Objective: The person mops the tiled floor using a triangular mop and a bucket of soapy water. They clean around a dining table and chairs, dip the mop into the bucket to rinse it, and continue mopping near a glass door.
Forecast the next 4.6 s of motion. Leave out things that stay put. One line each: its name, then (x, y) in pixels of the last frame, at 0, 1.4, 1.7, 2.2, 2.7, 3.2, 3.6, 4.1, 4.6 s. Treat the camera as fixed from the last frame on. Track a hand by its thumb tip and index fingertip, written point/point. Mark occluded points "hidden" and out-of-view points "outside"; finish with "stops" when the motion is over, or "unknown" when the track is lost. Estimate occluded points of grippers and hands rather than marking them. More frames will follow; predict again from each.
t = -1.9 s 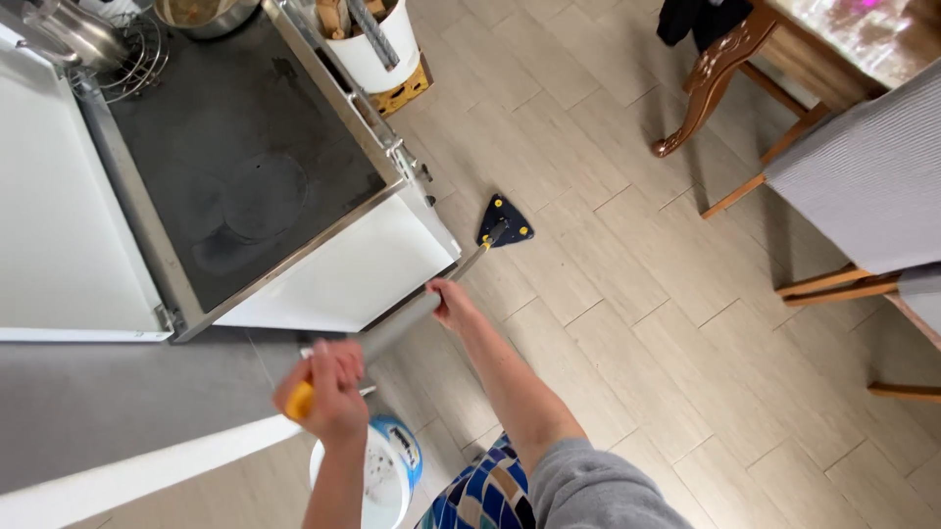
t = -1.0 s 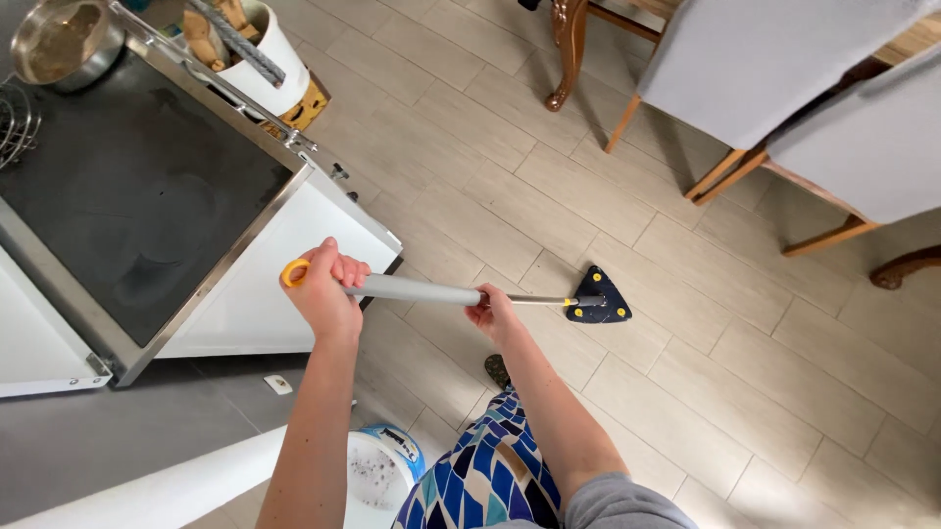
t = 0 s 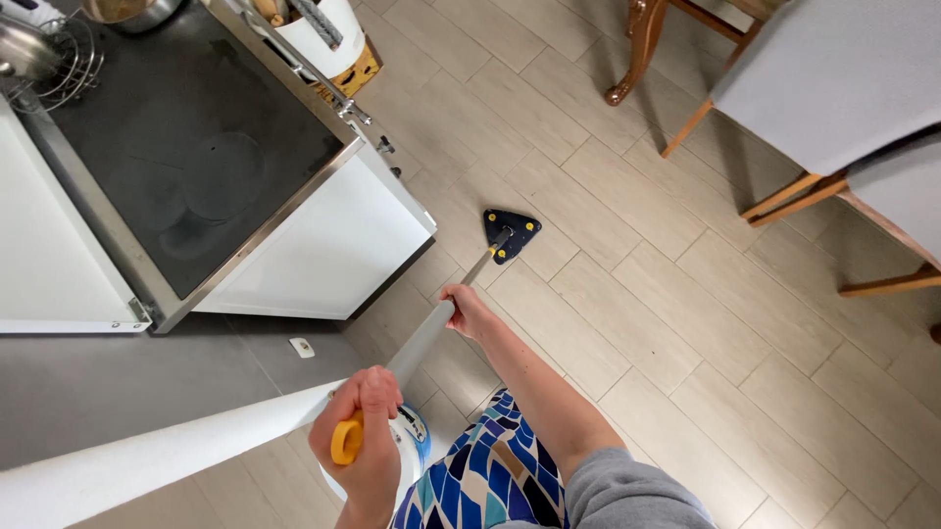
triangular mop with grey and yellow handle: (443, 312) (442, 279) (451, 247) (427, 200) (452, 267) (480, 323) (475, 248) (415, 136) (404, 115)
left hand: (380, 378)/(394, 400) (461, 324)/(459, 339) (481, 276)/(481, 288) (438, 202)/(444, 219) (474, 287)/(473, 300) (518, 371)/(510, 380) (523, 275)/(519, 290) (444, 122)/(445, 136) (425, 81)/(425, 98)
right hand: (440, 303)/(450, 296) (431, 286)/(442, 279) (436, 255)/(446, 250) (416, 213)/(420, 212) (442, 266)/(448, 266) (466, 314)/(469, 311) (463, 261)/(463, 259) (411, 171)/(413, 167) (401, 146)/(410, 137)

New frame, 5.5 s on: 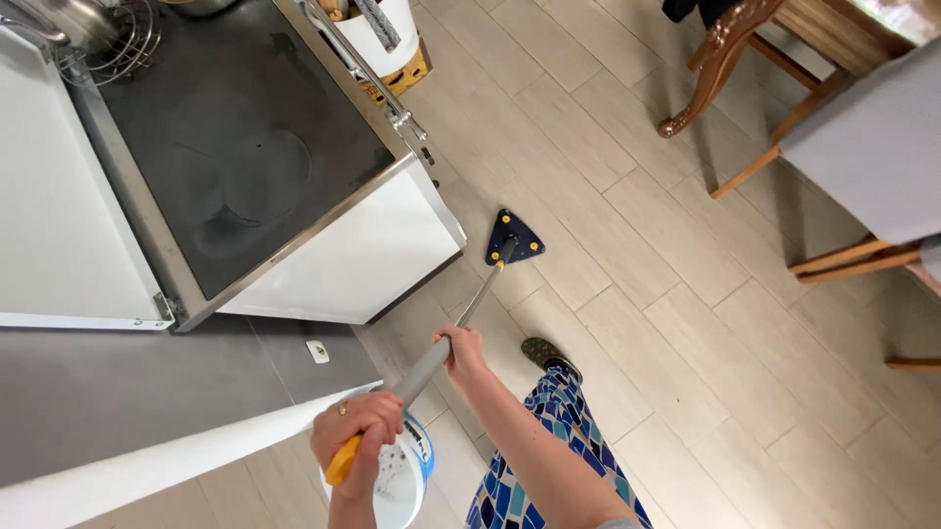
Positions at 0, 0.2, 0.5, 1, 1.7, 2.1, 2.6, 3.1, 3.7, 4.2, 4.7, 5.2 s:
triangular mop with grey and yellow handle: (438, 350) (451, 397) (520, 439) (710, 528) outside outside outside outside outside outside outside outside
left hand: (382, 417)/(387, 441) (356, 469)/(363, 492) (431, 482)/(429, 508) outside outside outside outside outside outside outside outside outside
right hand: (438, 329)/(454, 326) (451, 368)/(455, 368) (512, 401)/(516, 401) (674, 468)/(673, 470) outside outside outside outside outside outside outside outside

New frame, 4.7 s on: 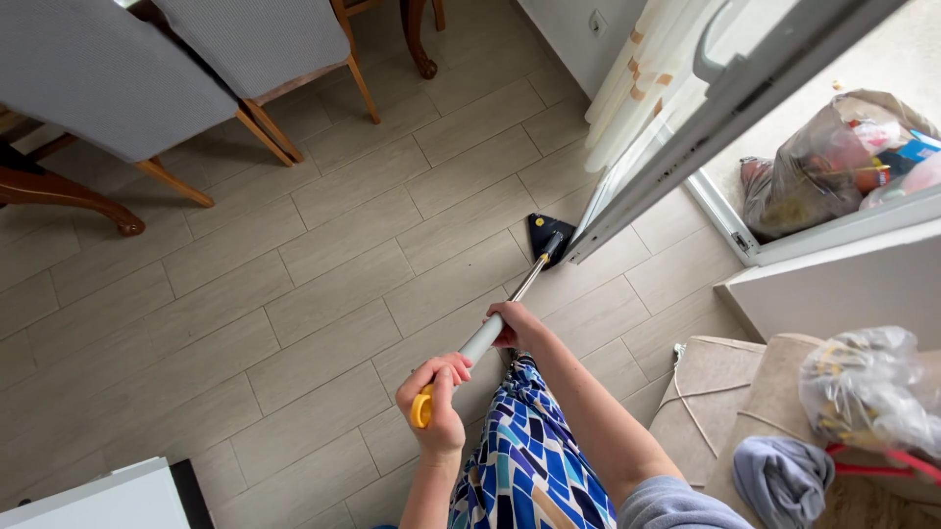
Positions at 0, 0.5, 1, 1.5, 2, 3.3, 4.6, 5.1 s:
triangular mop with grey and yellow handle: (493, 326) (484, 430) (552, 434) (624, 357) (696, 231) (733, 202) (715, 257) (676, 304)
left hand: (446, 369)/(462, 384) (419, 505)/outside outside (651, 446)/(647, 442) (745, 273)/(746, 276) (771, 189)/(755, 198) (776, 281)/(767, 296) (692, 328)/(690, 339)
right hand: (487, 313)/(488, 314) (482, 388)/(485, 393) (536, 391)/(539, 390) (594, 337)/(596, 339) (649, 237)/(654, 239) (686, 211)/(681, 215) (652, 255)/(655, 258) (633, 290)/(633, 290)

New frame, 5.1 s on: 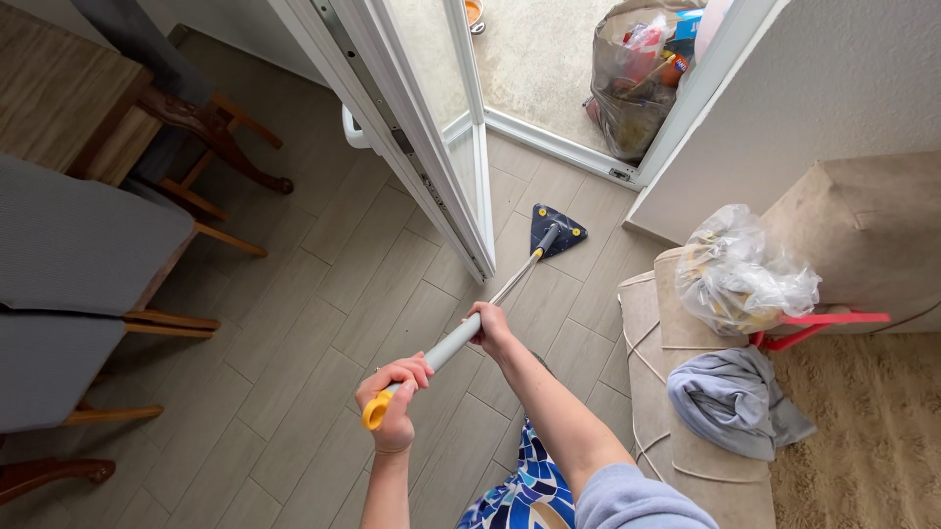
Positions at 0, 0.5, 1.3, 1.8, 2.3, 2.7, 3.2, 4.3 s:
triangular mop with grey and yellow handle: (470, 325) (488, 285) (523, 284) (522, 344) (547, 336) (555, 313) (493, 354) (515, 241)
left hand: (410, 382)/(419, 389) (429, 322)/(435, 330) (478, 318)/(488, 329) (466, 403)/(476, 415) (485, 368)/(489, 386) (505, 344)/(509, 361) (445, 423)/(459, 431) (510, 283)/(516, 289)
right hand: (470, 313)/(474, 311) (490, 283)/(494, 281) (522, 285)/(526, 284) (520, 329)/(522, 331) (545, 321)/(549, 327) (548, 304)/(548, 305) (488, 341)/(492, 340) (512, 249)/(518, 249)

